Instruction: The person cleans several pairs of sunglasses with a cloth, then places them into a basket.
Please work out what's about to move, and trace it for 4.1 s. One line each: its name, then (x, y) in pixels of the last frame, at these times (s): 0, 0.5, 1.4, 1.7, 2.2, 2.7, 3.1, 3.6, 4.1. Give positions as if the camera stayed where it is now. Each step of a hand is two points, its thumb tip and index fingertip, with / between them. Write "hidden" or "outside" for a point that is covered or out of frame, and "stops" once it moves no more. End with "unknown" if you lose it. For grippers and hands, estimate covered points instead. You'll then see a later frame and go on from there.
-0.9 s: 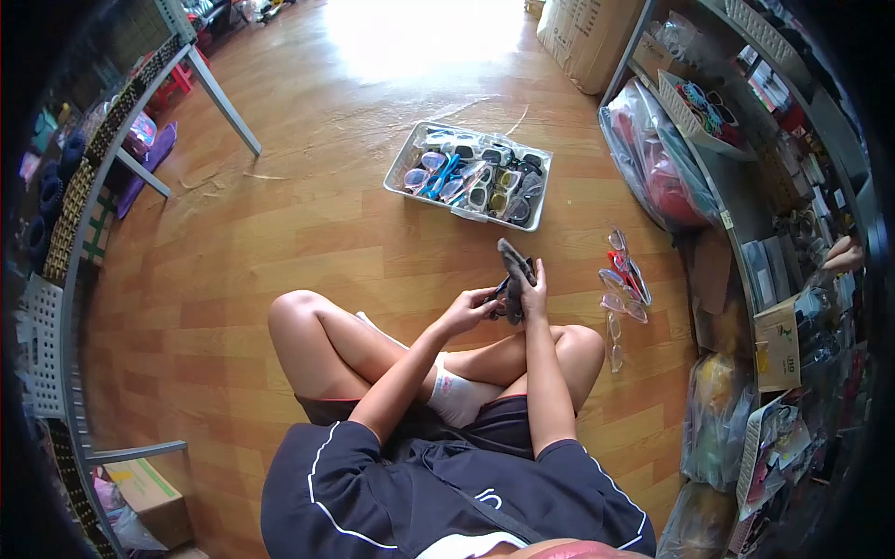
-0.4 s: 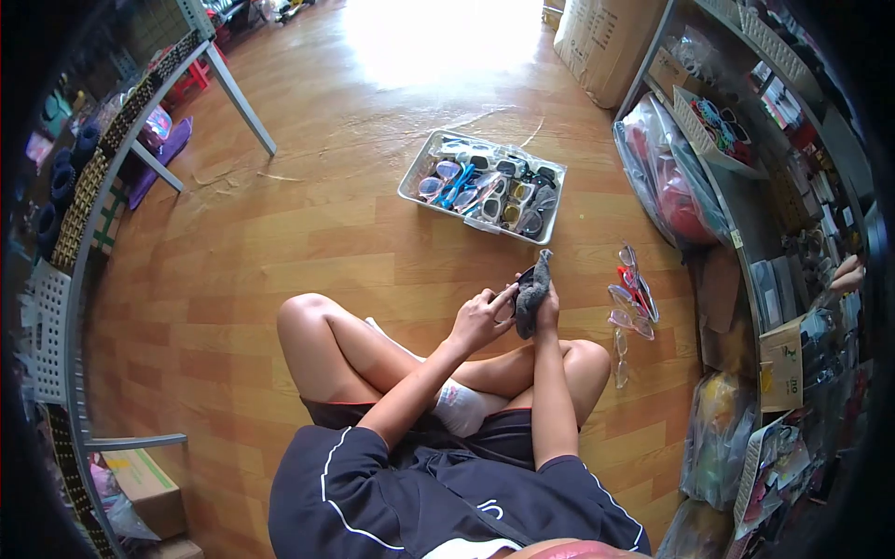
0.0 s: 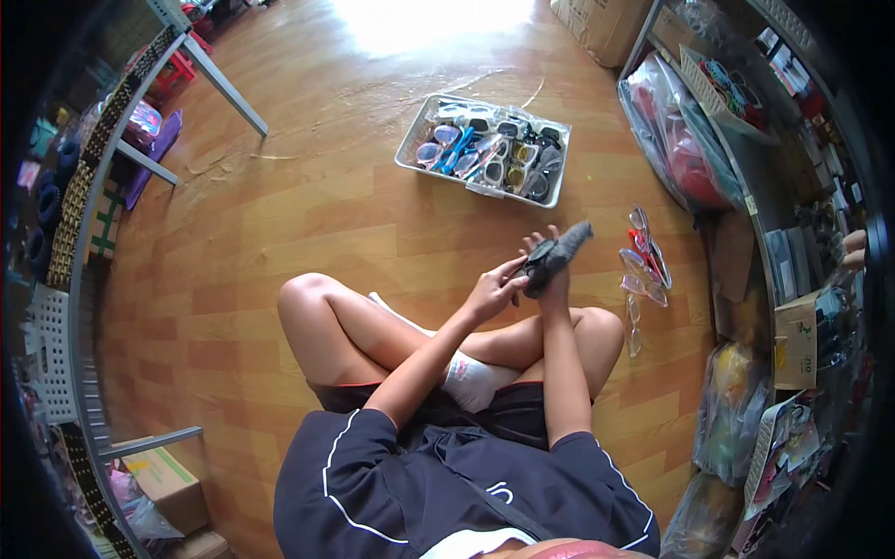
gray cleaning cloth: (555, 259) (535, 246) (519, 263) (525, 253) (545, 255) (528, 274) (511, 286) (518, 271) (577, 266)
black sunglasses: (530, 263) (511, 269) (541, 182) (548, 159) stops
round gray-framed clear glasses: (640, 228) (640, 228) (640, 228) (639, 227) (584, 204) (506, 297) (494, 294) (500, 282) (547, 259)
left hand: (524, 278)/(527, 260) (504, 241)/(524, 252) (591, 174)/(591, 162) (644, 262)/(654, 247) (565, 185)/(564, 180) (503, 287)/(516, 279) (485, 284)/(500, 277) (493, 278)/(502, 261) (522, 255)/(522, 270)
right hand: (559, 245)/(555, 228) (541, 243)/(541, 223) (524, 251)/(533, 238) (529, 262)/(543, 243) (555, 252)/(558, 236) (534, 263)/(545, 248) (517, 272)/(545, 245) (516, 265)/(516, 254) (584, 248)/(564, 228)

